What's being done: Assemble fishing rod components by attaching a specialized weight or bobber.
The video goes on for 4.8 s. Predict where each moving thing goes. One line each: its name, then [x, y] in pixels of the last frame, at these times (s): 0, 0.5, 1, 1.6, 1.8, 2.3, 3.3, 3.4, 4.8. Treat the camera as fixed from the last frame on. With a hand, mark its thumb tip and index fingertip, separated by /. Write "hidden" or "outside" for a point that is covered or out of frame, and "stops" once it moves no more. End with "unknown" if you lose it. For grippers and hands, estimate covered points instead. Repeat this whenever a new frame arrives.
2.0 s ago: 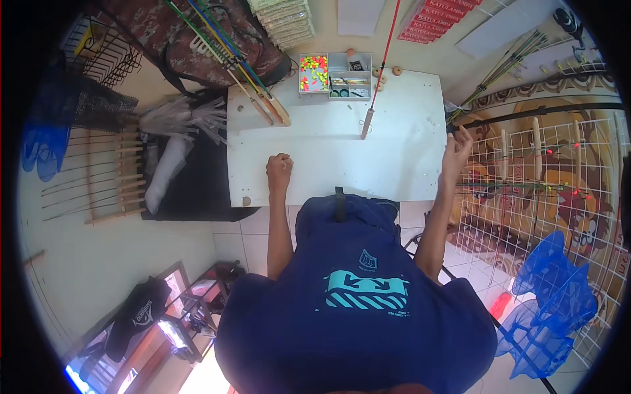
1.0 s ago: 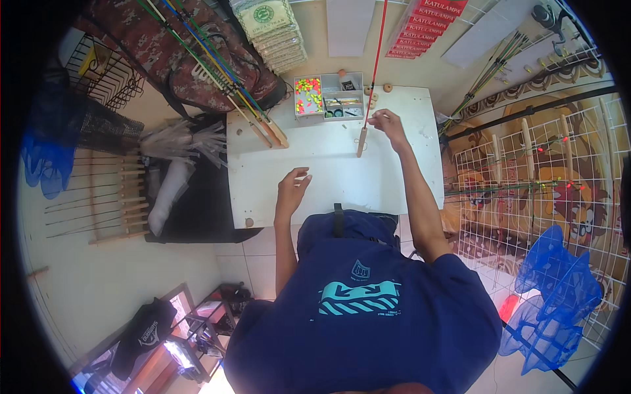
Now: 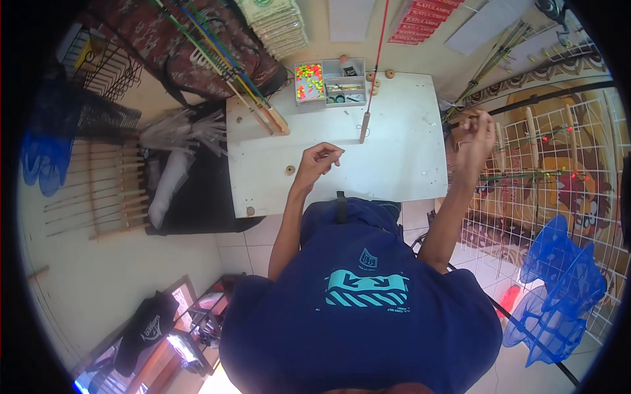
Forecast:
left hand: [339, 154]/[342, 154] [342, 153]/[343, 151] [273, 122]/[278, 122] [315, 133]/[317, 136] [297, 122]/[300, 126] [228, 133]/[232, 133] [201, 162]/[200, 164] [202, 161]/[202, 163] [370, 153]/[370, 135]
right hand: [485, 115]/[477, 114] [372, 149]/[396, 99] [354, 158]/[347, 155] [335, 183]/[349, 111] [345, 160]/[345, 161] [391, 137]/[385, 141] [438, 122]/[435, 117] [439, 121]/[436, 116] [380, 136]/[378, 131]

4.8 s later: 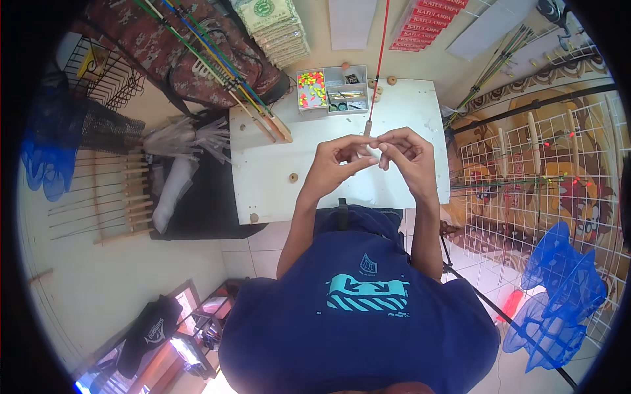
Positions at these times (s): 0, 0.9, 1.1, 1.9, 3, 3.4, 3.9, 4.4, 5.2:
thin clear fishing line: hidden hidden hidden [311, 142] hidden hidden [295, 154] [302, 144] hidden
left hand: [373, 162]/[373, 144] [256, 148]/[258, 150] [315, 154]/[314, 154] [208, 153]/[212, 153] [346, 164]/[344, 134] [285, 142]/[289, 146] [177, 172]/[181, 173] [161, 193]/[167, 192] [154, 203]/[160, 202]
right hand: [382, 146]/[380, 141] [429, 123]/[432, 113] [365, 148]/[371, 118] [415, 137]/[408, 144] [359, 160]/[357, 154] [384, 157]/[383, 155] [419, 141]/[416, 142] [485, 123]/[482, 120] [497, 126]/[498, 117]

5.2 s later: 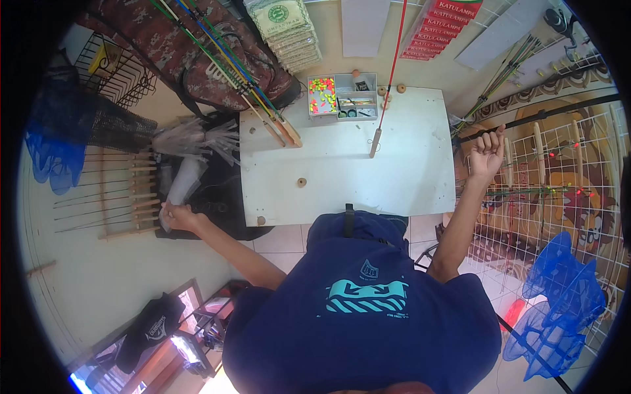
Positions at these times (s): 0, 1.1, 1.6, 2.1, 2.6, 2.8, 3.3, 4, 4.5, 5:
thin clear fishing line: hidden [339, 148] [365, 124] [360, 137] [354, 152] [352, 157] [396, 135] [391, 132] [386, 131] hidden
left hand: [163, 202]/[168, 201] [285, 147]/[284, 148] [240, 163]/[240, 163] [236, 173]/[237, 174] [335, 162]/[331, 161] [327, 159]/[323, 160] [310, 155]/[308, 156] [289, 152]/[287, 152] [278, 153]/[275, 152] [342, 166]/[338, 165]
right hand: [503, 136]/[504, 127] [396, 152]/[395, 153] [490, 101]/[485, 99] [487, 86]/[487, 86] [340, 168]/[339, 160] [376, 152]/[372, 160] [478, 122]/[479, 141] [489, 120]/[489, 139] [491, 121]/[490, 139] [432, 138]/[441, 105]

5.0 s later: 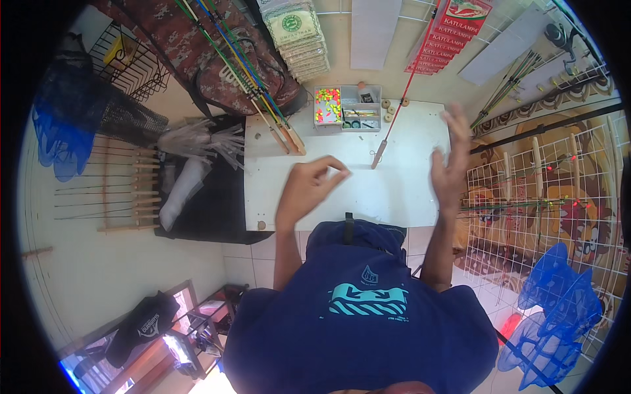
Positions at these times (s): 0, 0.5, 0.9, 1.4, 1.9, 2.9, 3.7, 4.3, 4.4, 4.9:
left hand: [345, 174]/[341, 173] [298, 167]/[296, 167] [338, 172]/[333, 170] [333, 173]/[328, 172] [284, 178]/[282, 180] [302, 172]/[299, 170] [303, 180]/[302, 180] [316, 179]/[315, 180] [332, 183]/[329, 184] [340, 188]/[337, 187]
right hand: [433, 150]/[443, 118] [464, 141]/[456, 147] [428, 142]/[429, 119] [385, 153]/[379, 138] [500, 144]/[493, 144] [459, 156]/[468, 145] [377, 192]/[375, 202] [401, 189]/[399, 187] [398, 183]/[394, 172] [350, 188]/[351, 192]

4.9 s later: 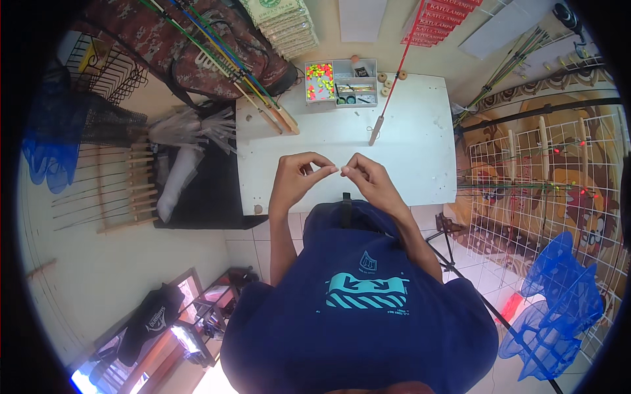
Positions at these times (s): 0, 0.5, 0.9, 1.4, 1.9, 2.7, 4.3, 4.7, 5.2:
small wooden spool: [296, 171] [296, 171] [296, 171] [296, 171] [296, 171] [302, 164] [366, 153] stops
left hand: [334, 169]/[330, 169] [351, 174]/[347, 160] [365, 183]/[365, 165] [354, 164]/[350, 161] [348, 161]/[346, 160] [314, 167]/[311, 157] [360, 148]/[363, 141] stops
right hand: [345, 169]/[346, 173] [371, 148]/[360, 149] [378, 144]/[365, 144] [369, 153]/[358, 159] [353, 164]/[356, 167] [364, 161]/[372, 170] [369, 159]/[372, 169] stops

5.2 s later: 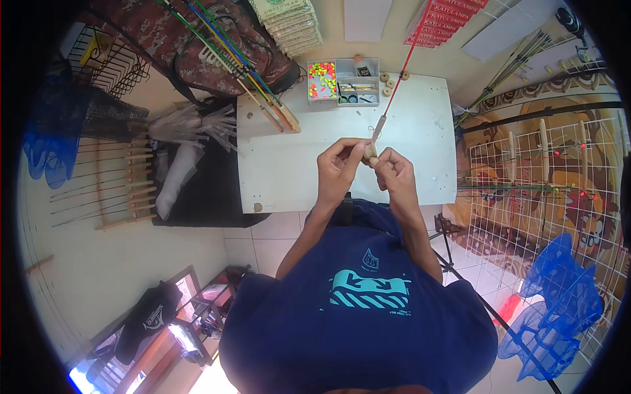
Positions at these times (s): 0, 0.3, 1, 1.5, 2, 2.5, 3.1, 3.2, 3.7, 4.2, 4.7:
small wooden spool: [370, 153] [368, 150] [372, 150] [374, 152] [376, 157] [375, 163] [373, 166] [373, 166] [373, 176] [373, 177] [377, 184]
left hand: [362, 146]/[368, 142] [361, 144]/[366, 140] [363, 148]/[367, 142] [365, 149]/[369, 145] [375, 170]/[369, 146] [372, 174]/[370, 158] [371, 173]/[368, 159] [371, 173]/[367, 159] [362, 180]/[365, 166] [363, 181]/[367, 168] [368, 187]/[372, 176]
right hand: [374, 159]/[377, 170] [373, 161]/[372, 166] [378, 161]/[370, 166] [379, 160]/[371, 168] [388, 159]/[381, 170] [388, 165]/[382, 177] [381, 170]/[378, 178] [380, 170]/[378, 178] [377, 179]/[373, 185] [379, 175]/[376, 177] [379, 167]/[380, 168]

